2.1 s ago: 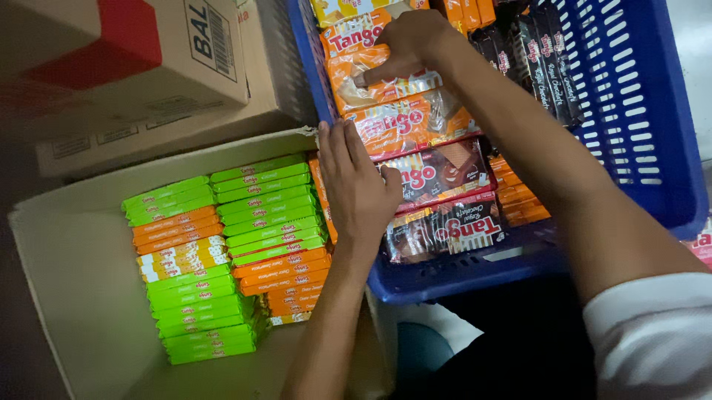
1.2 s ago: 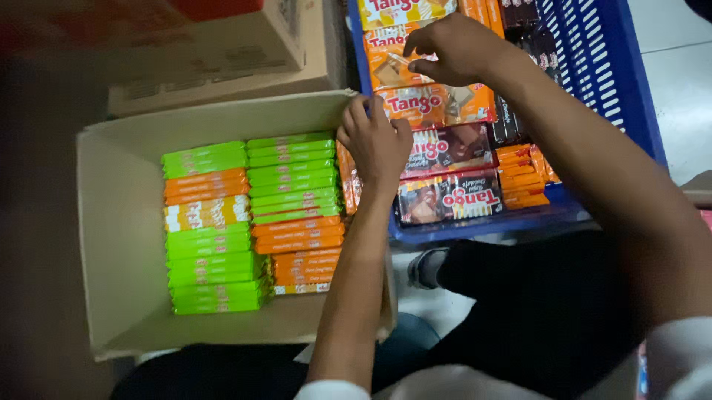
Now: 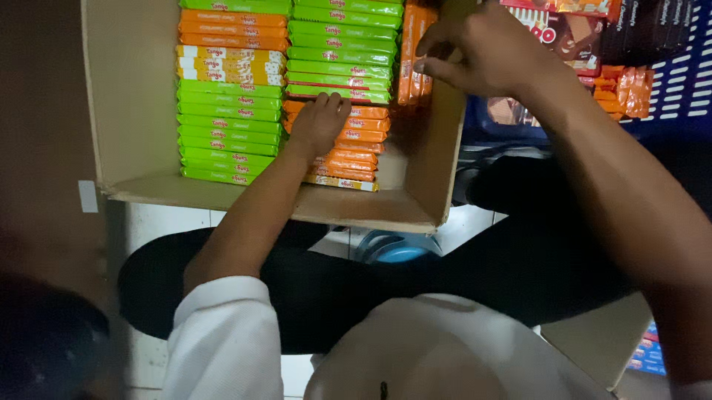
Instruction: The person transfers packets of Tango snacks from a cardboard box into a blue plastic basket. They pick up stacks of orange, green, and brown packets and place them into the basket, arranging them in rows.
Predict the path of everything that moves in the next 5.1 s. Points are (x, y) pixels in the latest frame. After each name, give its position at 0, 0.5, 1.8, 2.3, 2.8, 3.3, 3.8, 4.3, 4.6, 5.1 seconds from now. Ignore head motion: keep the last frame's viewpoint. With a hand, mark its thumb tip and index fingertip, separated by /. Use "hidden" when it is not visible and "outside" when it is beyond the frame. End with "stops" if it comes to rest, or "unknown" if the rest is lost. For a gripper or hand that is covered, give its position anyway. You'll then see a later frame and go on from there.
stack of orange Tango packets: (343, 121) (347, 123) outside outside outside outside outside stops
stack of brown Tango packets: (623, 31) (623, 31) (623, 31) (623, 31) (623, 31) (623, 31) outside outside outside outside
stack of brown Tango packets: (667, 24) (667, 24) (667, 24) (667, 24) (667, 24) (667, 24) outside outside outside (667, 6)
left hand: (330, 133)/(348, 104) (337, 156)/(351, 114) outside (518, 2)/outside outside (532, 4)/outside (526, 0)/outside outside stops
right hand: (421, 71)/(422, 62) (443, 61)/(464, 57) outside outside unknown

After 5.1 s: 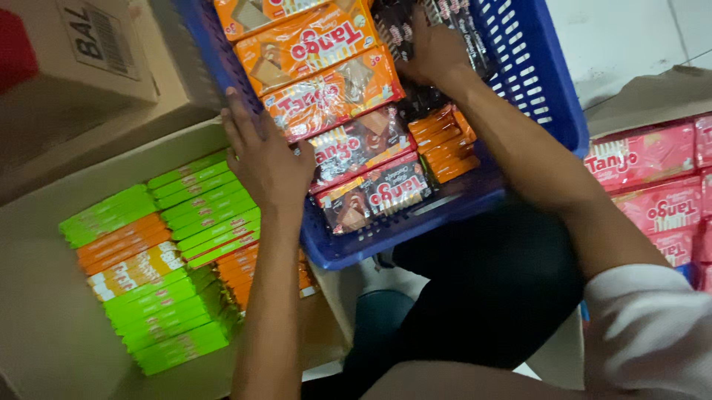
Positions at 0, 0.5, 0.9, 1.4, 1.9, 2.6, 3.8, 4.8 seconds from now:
stack of brown Tango packets: (403, 53) (404, 55) (400, 47) (399, 44) (398, 46) (403, 53) (409, 38) (408, 43)
stack of brown Tango packets: (458, 33) (460, 35) (456, 28) (455, 25) (457, 32) (455, 29) outside (499, 12)
left hand: (298, 148)/(263, 119) (297, 146)/(268, 123) (296, 144)/(269, 122) (295, 143)/(270, 125) (295, 143)/(272, 128) (292, 143)/(274, 127) (433, 114)/(454, 70) (429, 109)/(425, 53)
right hand: (388, 65)/(412, 5) (398, 57)/(404, 22) (396, 62)/(416, 22) (408, 86)/(416, 37) (400, 66)/(401, 10) (439, 68)/(471, 43) (470, 42)/outside (453, 91)/(463, 35)

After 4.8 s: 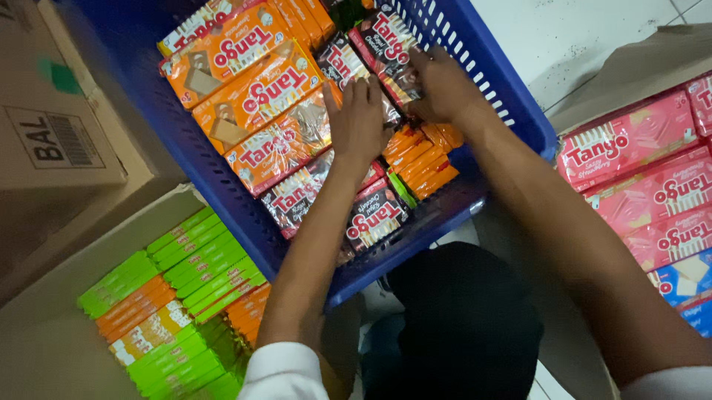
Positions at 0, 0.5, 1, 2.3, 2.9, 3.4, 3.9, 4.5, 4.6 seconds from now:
stack of brown Tango packets: (393, 58) (358, 27) outside stops
left hand: (392, 138)/(372, 87) (343, 92)/(322, 53) (317, 60)/(305, 36) (317, 61)/(306, 47) (311, 62)/(304, 48) stops
right hand: (409, 116)/(405, 62) (405, 95)/(400, 76) (310, 4)/outside outside outside outside outside (313, 19)/outside (318, 18)/outside

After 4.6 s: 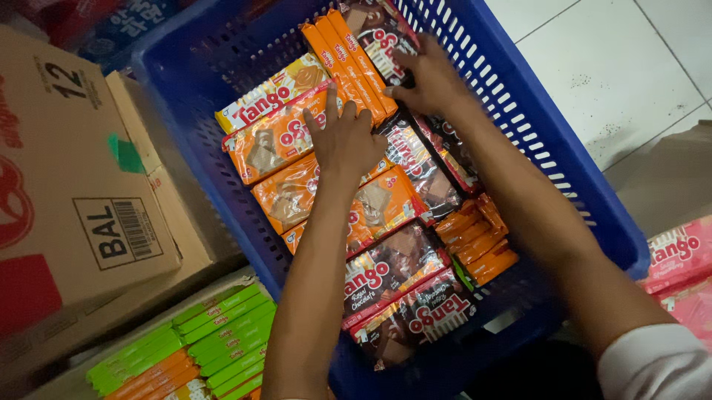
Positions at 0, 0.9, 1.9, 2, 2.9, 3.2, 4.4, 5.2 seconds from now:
stack of orange Tango packets: (349, 67) (342, 64) (347, 60) (344, 60) (349, 52) (355, 51) (411, 123) (375, 90)
left hand: (374, 140)/(365, 123) (377, 142)/(355, 108) (376, 142)/(356, 116) (376, 143)/(355, 117) (378, 144)/(354, 111) (378, 144)/(353, 113) (377, 145)/(352, 107) (381, 149)/(350, 106)
right hand: (386, 96)/(390, 59) (376, 136)/(347, 101) (360, 117)/(359, 70) (362, 121)/(359, 69) (360, 99)/(373, 49) (363, 75)/(378, 39) (454, 110)/(437, 108) (404, 150)/(384, 99)

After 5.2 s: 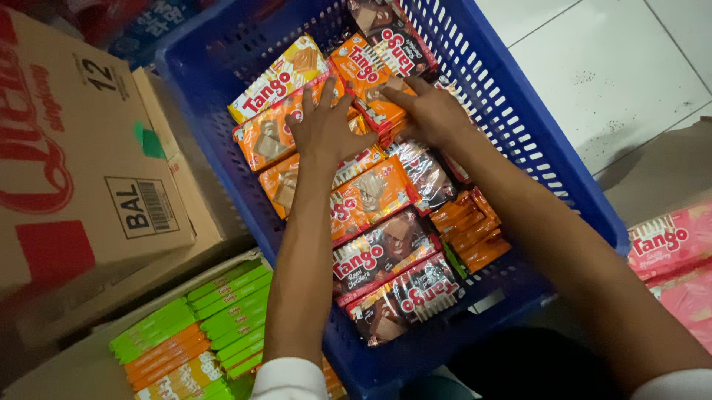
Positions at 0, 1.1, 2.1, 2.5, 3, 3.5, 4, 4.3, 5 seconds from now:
stack of orange Tango packets: (373, 84) (375, 84) (353, 50) (350, 53) (352, 62) (348, 110) stops
left hand: (378, 140)/(351, 100) (333, 61)/(322, 79) (355, 67)/(337, 71) (365, 90)/(355, 86) (350, 99)/(323, 68) (231, 367)/(216, 331) outside outside (252, 387)/(250, 353)
right hand: (401, 141)/(382, 93) (394, 146)/(384, 98) (379, 117)/(367, 71) (373, 123)/(368, 92) (372, 129)/(368, 96) (363, 159)/(361, 147) (270, 363)/(246, 352) (253, 387)/(246, 363) (287, 342)/(269, 325)

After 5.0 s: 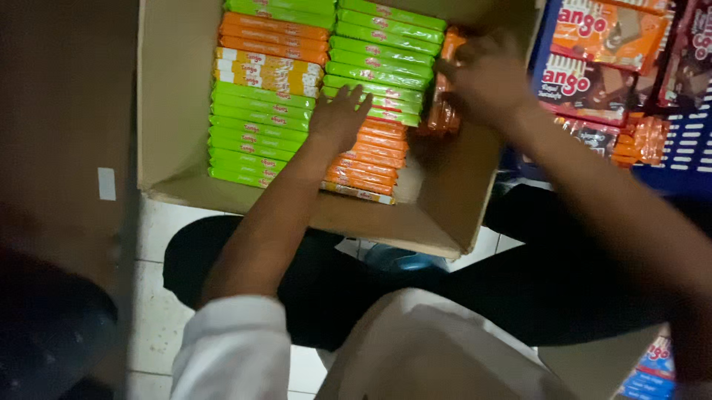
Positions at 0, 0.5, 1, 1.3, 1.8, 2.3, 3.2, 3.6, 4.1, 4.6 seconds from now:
stack of green Tango packets: (376, 101) (376, 108) (395, 105) outside outside outside outside hidden hidden hidden
left hand: (349, 126)/(368, 99) (372, 112)/(389, 91) (393, 115)/(393, 82) (504, 42)/outside outside (595, 9)/outside (602, 3)/outside (490, 22)/outside (378, 85)/(402, 49) (386, 105)/(400, 47)
right hand: (447, 101)/(444, 74) (490, 109)/(494, 77) (584, 57)/(586, 23) (633, 63)/outside outside outside outside (570, 48)/(568, 34) (481, 101)/(487, 84) (511, 79)/(509, 59)

